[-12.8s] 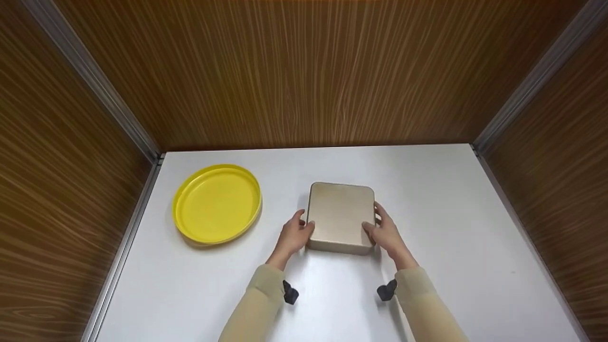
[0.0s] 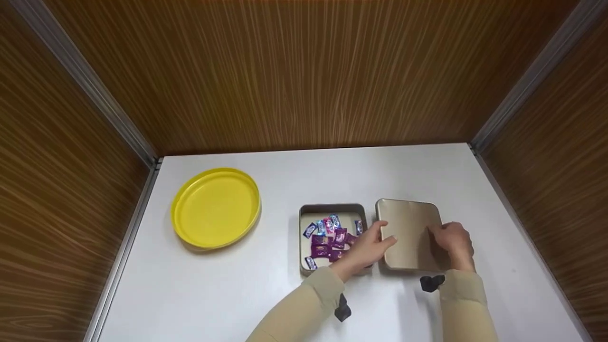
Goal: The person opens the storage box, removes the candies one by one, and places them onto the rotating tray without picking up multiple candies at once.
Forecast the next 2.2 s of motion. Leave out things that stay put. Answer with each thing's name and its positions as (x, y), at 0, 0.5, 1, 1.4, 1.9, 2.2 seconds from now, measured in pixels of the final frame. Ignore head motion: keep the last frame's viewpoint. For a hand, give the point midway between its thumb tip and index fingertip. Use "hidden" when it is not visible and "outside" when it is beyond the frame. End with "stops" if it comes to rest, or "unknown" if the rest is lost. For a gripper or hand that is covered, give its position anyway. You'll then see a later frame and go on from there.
left hand: (397, 226) (403, 229) (408, 230) (402, 225) (401, 224) (388, 217)
right hand: (442, 227) (441, 230) (440, 233) (440, 232) (438, 221) (427, 215)

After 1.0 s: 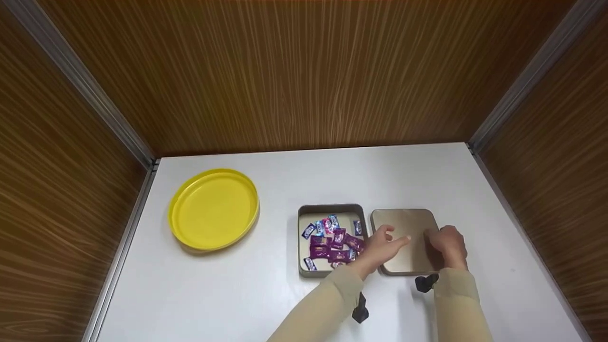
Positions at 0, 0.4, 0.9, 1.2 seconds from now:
left hand: (407, 230) (401, 225) (399, 224) (386, 217)
right hand: (439, 232) (439, 232) (437, 221) (426, 215)

